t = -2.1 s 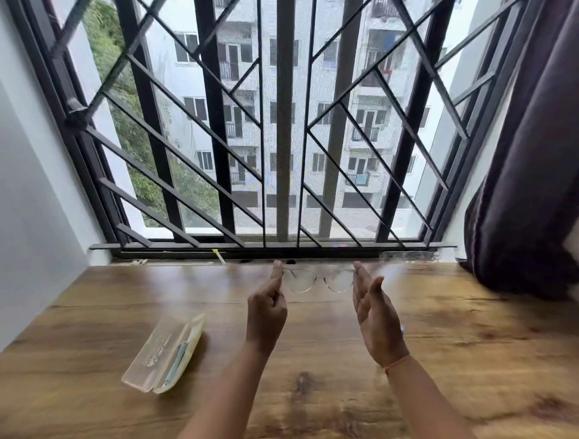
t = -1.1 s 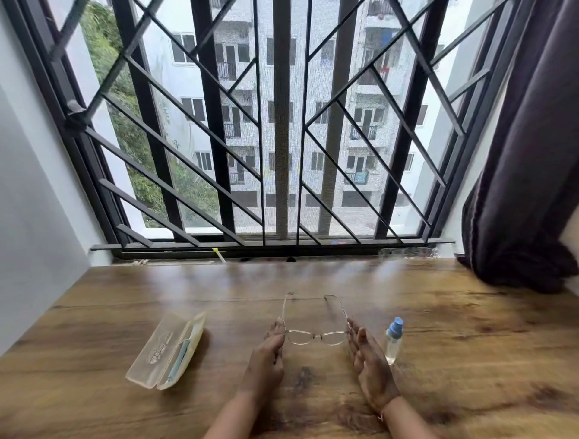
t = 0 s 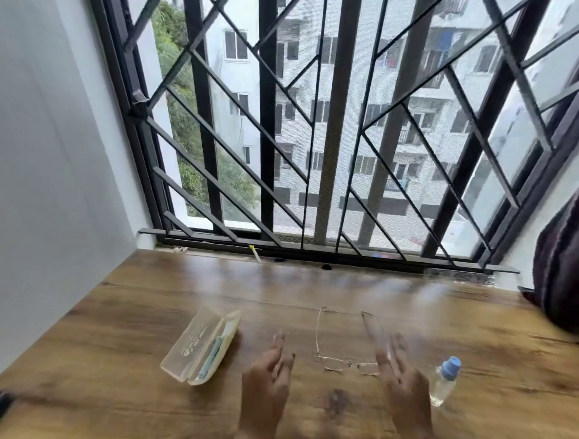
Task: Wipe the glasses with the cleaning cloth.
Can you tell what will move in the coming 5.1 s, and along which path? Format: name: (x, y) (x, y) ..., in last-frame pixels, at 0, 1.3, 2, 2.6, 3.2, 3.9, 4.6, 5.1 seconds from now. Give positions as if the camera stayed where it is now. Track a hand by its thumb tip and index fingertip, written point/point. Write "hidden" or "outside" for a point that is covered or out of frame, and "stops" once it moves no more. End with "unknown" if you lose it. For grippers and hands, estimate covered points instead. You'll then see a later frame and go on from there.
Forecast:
pale green cleaning cloth: (211, 357) (236, 312) (373, 350) (376, 346) (379, 368) (380, 350) (356, 352) (375, 342)
left hand: (279, 354)/(275, 330) (234, 317)/(234, 315) (357, 342)/(363, 344) (370, 332)/(370, 330) (380, 339)/(386, 337) (347, 313)/(356, 318) (359, 311)/(364, 317) (378, 297)/(384, 305)
right hand: (370, 348)/(381, 326) (238, 303)/(237, 306) (385, 322)/(384, 327) (393, 337)/(398, 327) (383, 338)/(384, 334) (402, 327)/(403, 335) (385, 324)/(387, 317) (406, 290)/(371, 293)

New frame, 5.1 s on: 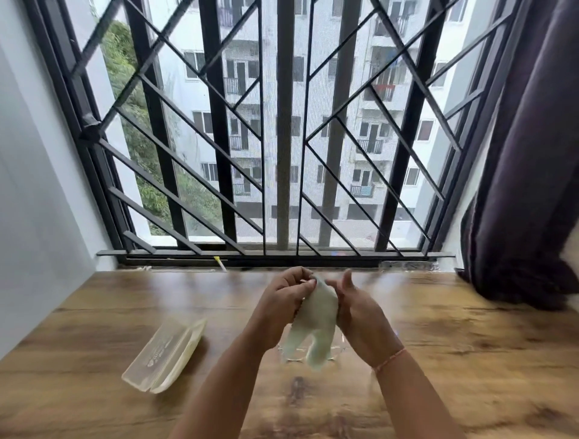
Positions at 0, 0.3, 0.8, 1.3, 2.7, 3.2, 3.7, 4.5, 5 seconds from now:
thin clear-framed eyeglasses: (306, 355) (306, 355) (306, 355) (306, 355) (321, 248) (335, 256) (345, 255) (342, 265) (337, 261)
pale green cleaning cloth: (314, 320) (343, 331) (340, 315) (358, 317) (331, 310) (312, 286) (314, 272) (306, 283) (311, 281)
left hand: (315, 282)/(318, 286) (326, 265)/(330, 268) (297, 271)/(303, 274) (271, 352)/(281, 329) (288, 261)/(287, 254) (295, 267)/(299, 261) (296, 267)/(301, 262) (294, 274)/(303, 269) (281, 273)/(290, 261)
right hand: (339, 273)/(314, 281) (336, 312)/(309, 312) (359, 297)/(334, 278) (379, 317)/(353, 304) (346, 307)/(321, 287) (302, 286)/(304, 265) (321, 255)/(313, 258) (304, 264)/(307, 266) (311, 280)/(305, 269)

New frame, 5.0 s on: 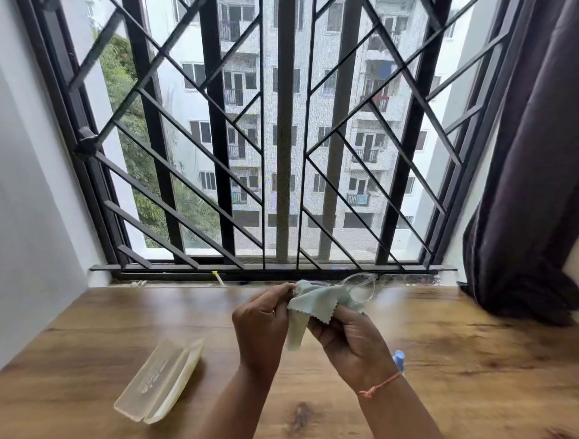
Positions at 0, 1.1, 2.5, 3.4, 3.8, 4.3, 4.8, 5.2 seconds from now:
thin clear-framed eyeglasses: (346, 288) (323, 299) (330, 301) (329, 320) (330, 314) (324, 316) (327, 318) (321, 317)
pale green cleaning cloth: (317, 304) (325, 312) (333, 327) (353, 322) (347, 334) (353, 320) (344, 333) (350, 325)
left hand: (284, 296)/(294, 282) (284, 305)/(288, 293) (286, 320)/(289, 308) (292, 323)/(295, 313) (284, 322)/(286, 312) (281, 323)/(282, 311) (282, 325)/(283, 313) (275, 325)/(275, 311)
right hand: (317, 303)/(310, 292) (316, 324)/(318, 302) (336, 329)/(335, 301) (358, 308)/(362, 304) (349, 334)/(347, 303) (361, 306)/(359, 306) (349, 314)/(349, 311) (362, 306)/(356, 306)

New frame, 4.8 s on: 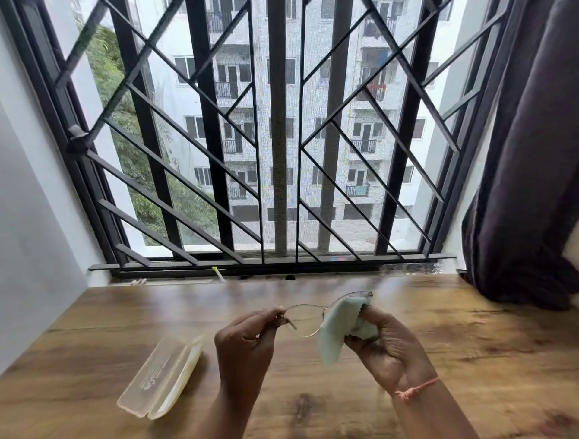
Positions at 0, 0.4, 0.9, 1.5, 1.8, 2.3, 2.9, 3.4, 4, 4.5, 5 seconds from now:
thin clear-framed eyeglasses: (325, 310) (319, 309) (317, 307) (323, 314) (319, 311) (317, 317) (317, 310) (320, 315) (313, 306) (346, 305) (319, 302)
pale green cleaning cloth: (342, 325) (348, 316) (349, 328) (351, 318) (347, 320) (337, 326) (347, 328) (332, 334) (343, 332) (324, 319) (332, 324)
left hand: (280, 319)/(281, 306) (274, 319)/(273, 305) (270, 319)/(269, 305) (281, 319)/(280, 309) (273, 320)/(272, 307) (280, 322)/(282, 310) (270, 319)/(269, 303) (300, 311)/(295, 298) (314, 315)/(315, 306) (325, 332)/(328, 326) (324, 329)/(329, 325)
right hand: (346, 306)/(347, 302) (359, 297)/(354, 297) (356, 313)/(347, 300) (363, 294)/(357, 299) (357, 310)/(353, 303) (348, 305)/(347, 299) (354, 319)/(349, 302) (334, 335)/(345, 299) (355, 326)/(357, 297) (339, 321)/(331, 280) (331, 314)/(338, 274)

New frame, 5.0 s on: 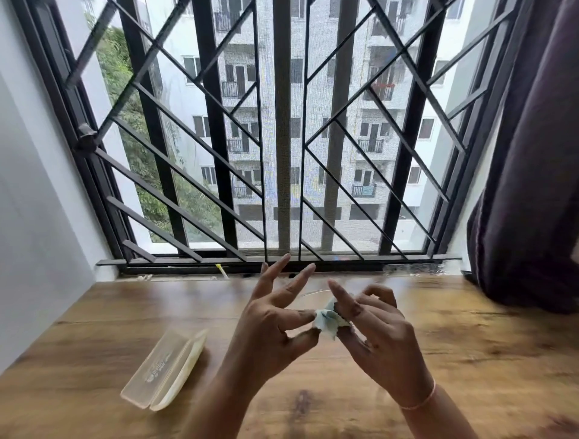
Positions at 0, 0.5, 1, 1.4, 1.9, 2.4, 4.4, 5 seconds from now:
thin clear-framed eyeglasses: (317, 299) (312, 305) (309, 305) (308, 290) (308, 286) (299, 295) hidden hidden
pale green cleaning cloth: (329, 320) (363, 304) (338, 313) (315, 320) (311, 316) (361, 313) hidden hidden
left hand: (321, 325)/(326, 322) (299, 315)/(301, 301) (303, 314)/(305, 308) (304, 306)/(309, 308) (307, 307)/(310, 310) (290, 305)/(293, 301) unknown
right hand: (329, 311)/(336, 271) (366, 300)/(376, 272) (340, 303)/(349, 273) (313, 326)/(326, 279) (309, 306)/(315, 266) (359, 302)/(367, 254) unknown

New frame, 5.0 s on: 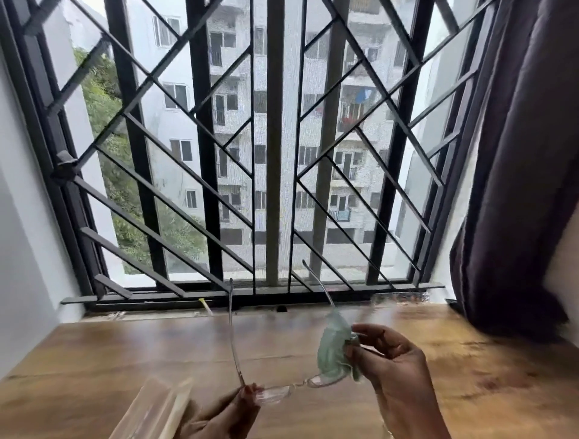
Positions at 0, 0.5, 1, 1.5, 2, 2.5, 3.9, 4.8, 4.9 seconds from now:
thin clear-framed eyeglasses: hidden (285, 432) (293, 430) (284, 410) (268, 409) (283, 436) (336, 405) outside outside
pale green cleaning cloth: hidden (328, 399) (318, 389) (315, 383) (345, 381) (259, 416) (319, 417) (396, 381) (393, 382)

